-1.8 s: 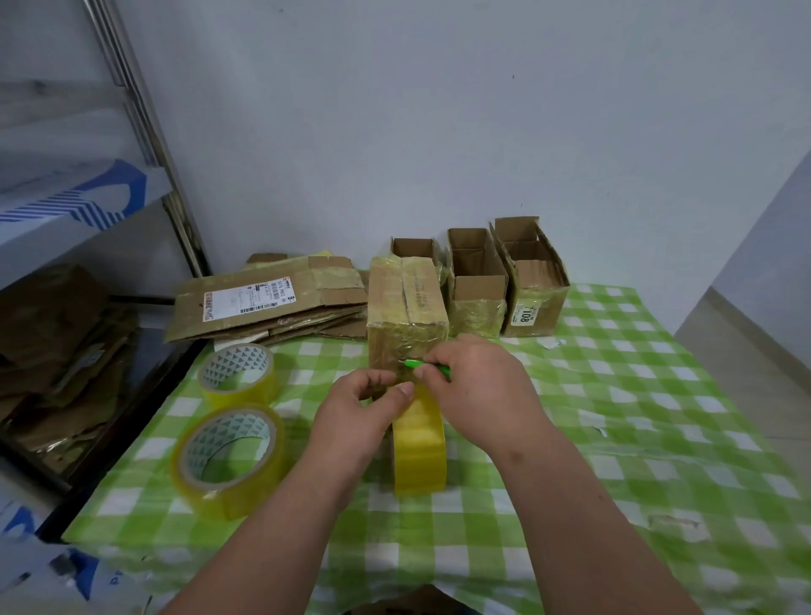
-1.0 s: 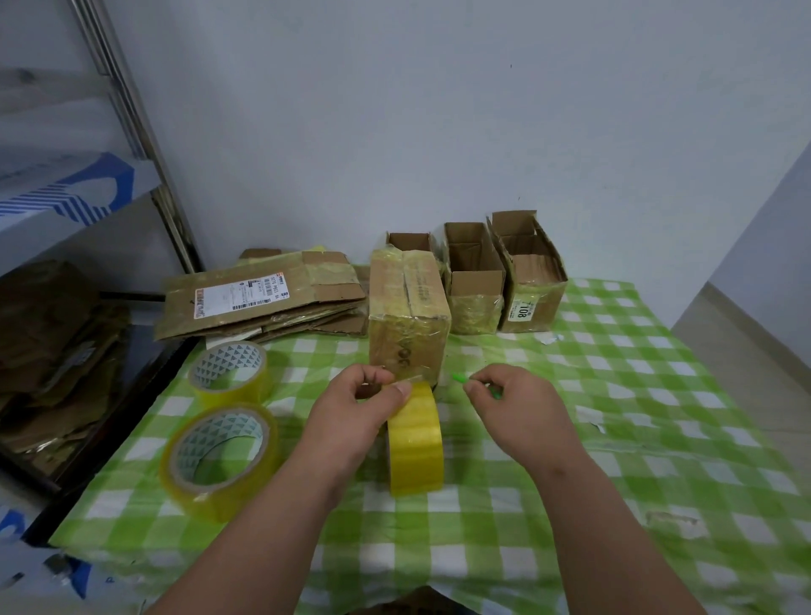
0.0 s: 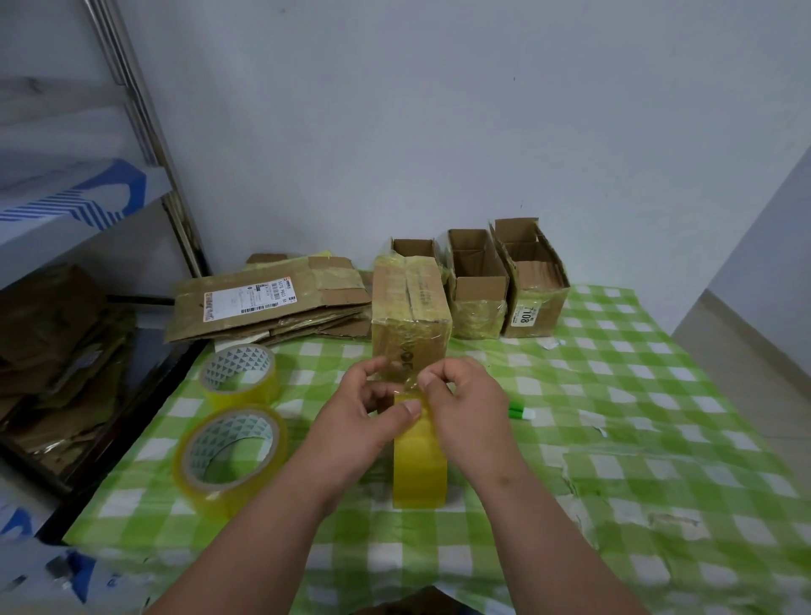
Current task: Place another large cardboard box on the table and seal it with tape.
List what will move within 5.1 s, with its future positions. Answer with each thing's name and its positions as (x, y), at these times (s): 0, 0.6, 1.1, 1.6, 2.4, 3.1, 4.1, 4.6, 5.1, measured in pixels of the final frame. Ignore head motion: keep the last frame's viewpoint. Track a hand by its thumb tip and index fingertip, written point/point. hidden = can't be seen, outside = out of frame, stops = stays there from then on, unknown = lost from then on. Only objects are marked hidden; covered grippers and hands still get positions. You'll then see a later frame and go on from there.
yellow tape roll: (419, 451) (418, 453) (411, 442) (430, 407) (469, 334) (526, 312) (487, 356) (475, 368) (452, 382)
left hand: (421, 406)/(396, 361) (427, 395)/(395, 336) (414, 359)/(410, 370) (385, 306)/(385, 322) (354, 291)/(348, 300) (337, 279)/(328, 284) (364, 327)/(362, 340) (367, 307)/(353, 293) (354, 324)/(372, 291)
right hand: (423, 373)/(417, 385) (417, 362)/(410, 374) (426, 364)/(413, 376) (436, 409)/(436, 411) (482, 369)/(487, 293) (511, 318)/(487, 263) (476, 350)/(447, 290) (475, 358)/(456, 332) (427, 339)/(435, 357)

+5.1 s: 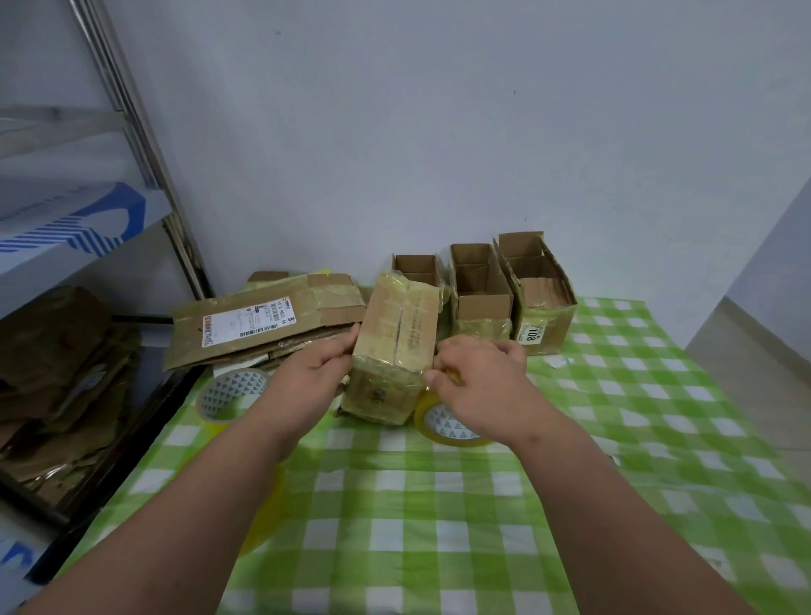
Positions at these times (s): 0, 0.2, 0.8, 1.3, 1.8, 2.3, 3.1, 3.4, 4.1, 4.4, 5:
taped cardboard box: (393, 351) (387, 352) (386, 349) (390, 352) (387, 356) (387, 358) (414, 364) (417, 369) (418, 360) stops
yellow tape roll: (454, 411) (451, 412) (449, 413) (455, 414) (443, 418) (453, 419) (410, 456) (399, 450) (382, 442) (380, 455) (377, 447)
left hand: (351, 351)/(370, 317) (350, 359)/(361, 324) (367, 362)/(364, 321) (376, 364)/(367, 330) (377, 385)/(379, 364) (374, 381)/(376, 366) (345, 328)/(346, 317) (382, 363)/(365, 315) (377, 358)/(356, 298) (378, 361)/(349, 327) (386, 391)/(360, 341)
right hand: (427, 366)/(436, 384) (433, 376)/(434, 383) (418, 367)/(449, 383) (412, 368)/(450, 384) (406, 383)/(442, 391) (418, 387)/(439, 398) (399, 441)/(408, 377) (380, 443)/(401, 401) (382, 441)/(395, 399) (381, 445)/(395, 404) (497, 439)/(484, 402)

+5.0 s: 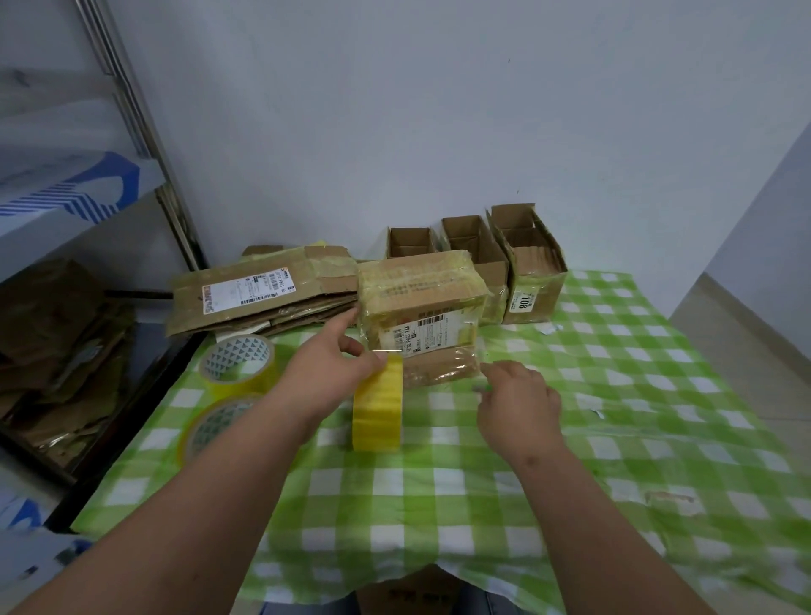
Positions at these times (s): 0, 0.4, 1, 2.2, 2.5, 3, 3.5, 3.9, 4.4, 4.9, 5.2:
taped cardboard box: (421, 317) (421, 317) (421, 317) (421, 317) (421, 317) (421, 317) (421, 317) (421, 317) (410, 284) (413, 289) (404, 294)
yellow tape roll: (378, 402) (377, 402) (377, 404) (378, 403) (378, 403) (379, 406) (375, 408) (376, 407) (382, 377) stops
green utility knife: (500, 387) (492, 387) (412, 344) (399, 337) (422, 339) (418, 336) (418, 348) (449, 393) (466, 397) stops
left hand: (386, 349)/(360, 304) (384, 350)/(372, 344) (386, 351)/(375, 345) (385, 353)/(374, 354) (383, 353)/(374, 354) (391, 359)/(376, 353) (383, 370)/(369, 358) (377, 343)/(373, 355) (385, 327)/(380, 338) (383, 325)/(370, 338) (373, 325)/(363, 338)
right hand: (490, 396)/(478, 363) (501, 389)/(493, 379) (420, 347)/(394, 325) (405, 334)/(392, 333) (425, 336)/(411, 335) (417, 336)/(407, 330) (422, 348)/(412, 346) (452, 391)/(450, 376) (382, 307)/(422, 261) (438, 304)/(468, 245) (431, 304)/(462, 264)

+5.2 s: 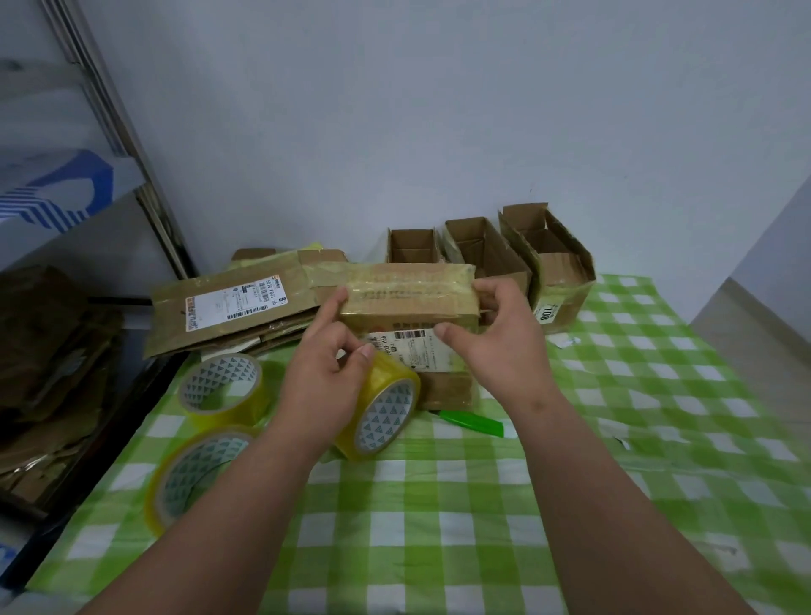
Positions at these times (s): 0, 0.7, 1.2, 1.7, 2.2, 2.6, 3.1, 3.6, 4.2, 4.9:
taped cardboard box: (405, 327) (434, 300) (414, 374) (445, 431) (445, 431) (445, 431) (445, 431) (445, 431) (445, 431) (435, 399)
yellow tape roll: (378, 404) (360, 403) (306, 433) (354, 449) (412, 471) (548, 511) (564, 462) (581, 387) (554, 381) (517, 405)
left hand: (371, 348)/(359, 364) (357, 352)/(356, 369) (289, 333)/(292, 355) (324, 319)/(328, 351) (329, 317)/(340, 341) (307, 288)/(317, 306) (320, 334)/(323, 336) (330, 318)/(293, 282) (331, 333)/(301, 318) (367, 346)/(327, 318)
right hand: (436, 323)/(471, 278) (432, 321)/(498, 255) (421, 345)/(446, 304) (343, 464)/(365, 430) (420, 485)/(440, 503) (495, 443)/(543, 465) (556, 382)/(547, 402) (549, 304)/(554, 331) (526, 310)/(528, 334) (503, 345)/(505, 369)

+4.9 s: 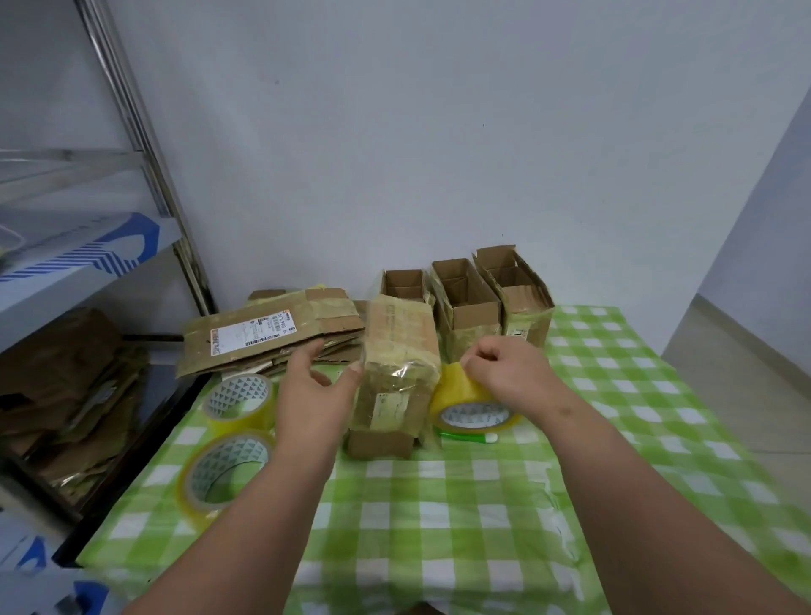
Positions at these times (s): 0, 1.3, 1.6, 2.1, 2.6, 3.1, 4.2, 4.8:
yellow tape roll: (473, 398) (424, 406) stops
left hand: (357, 357)/(326, 337) (360, 363)/(357, 346) (369, 367)/(357, 347) (385, 380)/(377, 352) (388, 389)/(378, 359) (346, 380)/(372, 359) (363, 385)/(371, 358) (378, 381)/(373, 358)
right hand: (466, 355)/(467, 374) (433, 382)/(417, 381) (420, 357)/(417, 352) (413, 380)/(404, 373) (400, 382)/(411, 380) (430, 388)/(406, 374) (424, 379)/(403, 361) (415, 375)/(406, 367)

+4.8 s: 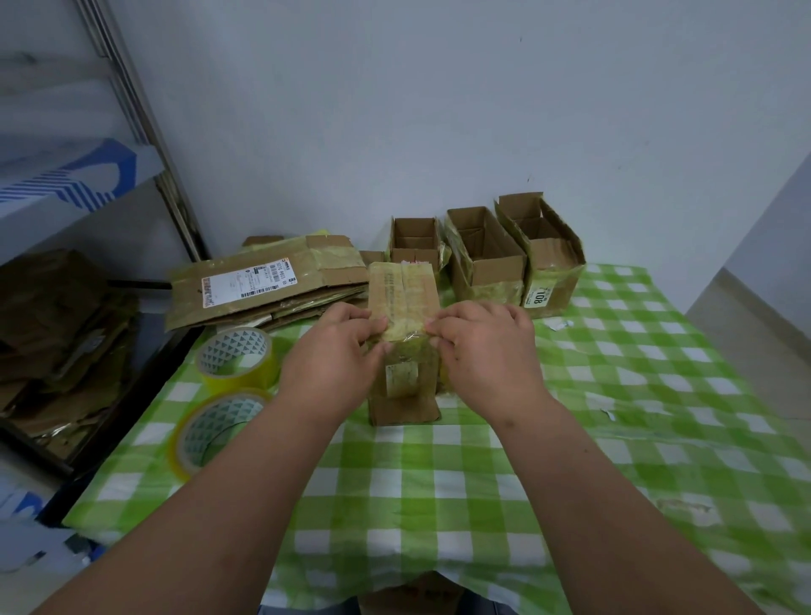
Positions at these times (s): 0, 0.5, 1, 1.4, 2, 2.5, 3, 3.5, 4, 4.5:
taped cardboard box: (403, 341) (411, 346) (427, 343) (440, 347) (436, 339) (423, 329) stops
yellow tape roll: (444, 375) (475, 372) (434, 417) (417, 414) (403, 430) (393, 427) (395, 421) stops
green utility knife: hidden hidden (520, 401) (520, 401) (520, 401) (484, 393) (496, 384) (423, 347) (412, 344) (387, 344)
left hand: (391, 339)/(386, 313) (382, 330)/(382, 301) (413, 348)/(373, 298) (400, 339)/(393, 316) (384, 325)/(379, 296) (397, 361)/(383, 327) (393, 350)/(377, 316) (395, 351)/(378, 315) (392, 349)/(376, 311) (390, 344)/(376, 313)
right hand: (433, 334)/(422, 325) (450, 366)/(462, 320) (419, 408)/(421, 355) (425, 419)/(424, 374) (410, 407)/(412, 371) (509, 410)/(480, 373) (493, 386)/(485, 372) (423, 342)/(412, 331) (412, 338)/(403, 341) (392, 332)/(397, 344)

